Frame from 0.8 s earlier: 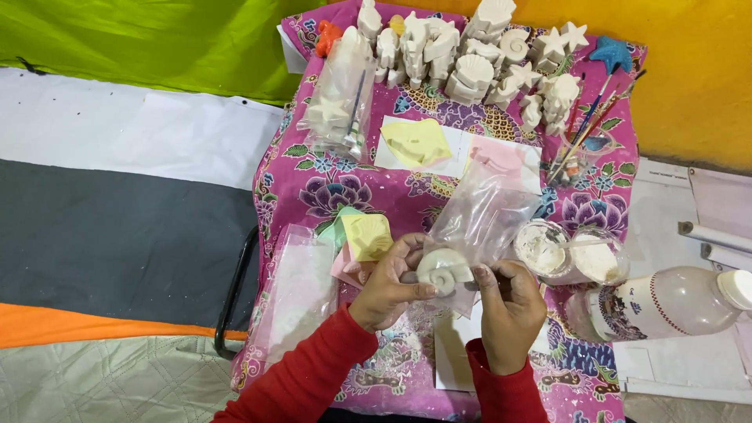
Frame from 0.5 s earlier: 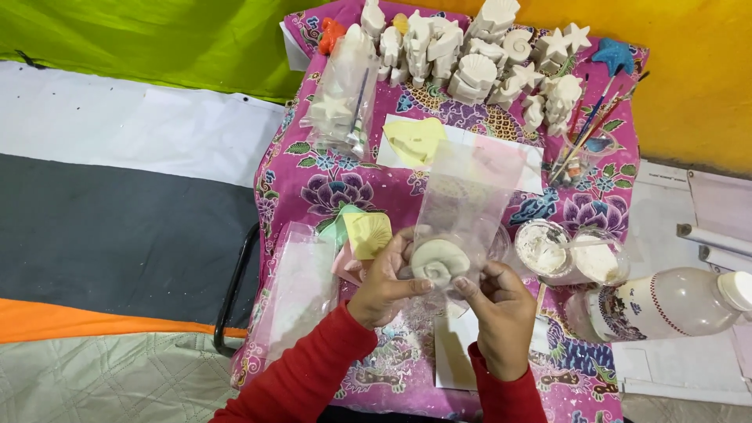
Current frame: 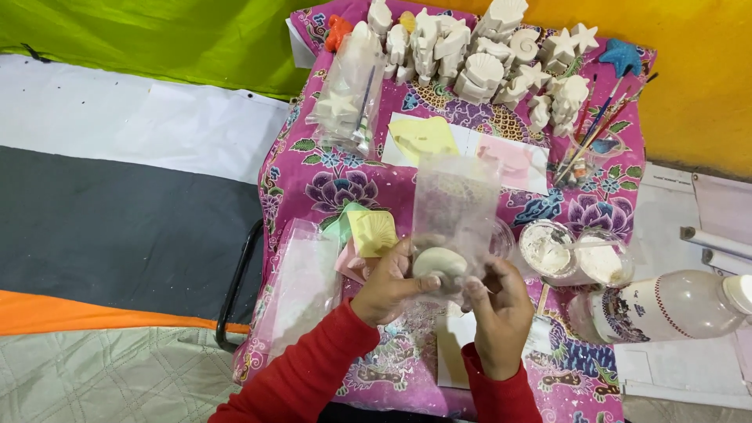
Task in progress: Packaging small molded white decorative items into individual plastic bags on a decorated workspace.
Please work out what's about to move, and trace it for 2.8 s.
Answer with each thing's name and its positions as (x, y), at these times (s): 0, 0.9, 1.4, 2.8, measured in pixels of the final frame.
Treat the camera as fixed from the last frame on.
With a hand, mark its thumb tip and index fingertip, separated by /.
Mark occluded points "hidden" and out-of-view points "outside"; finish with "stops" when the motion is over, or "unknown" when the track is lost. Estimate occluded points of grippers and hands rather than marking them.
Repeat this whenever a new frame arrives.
white spiral shell casting: (441, 268) (432, 276) (441, 299) (420, 246)
clear plastic bag: (452, 226) (450, 234) (478, 268) (481, 240)
left hand: (439, 284)/(438, 243) (437, 288)/(444, 256) (445, 320)/(455, 289) (414, 244)/(405, 221)
right hand: (473, 279)/(482, 257) (467, 267)/(479, 255) (511, 253)/(519, 210) (539, 226)/(563, 199)

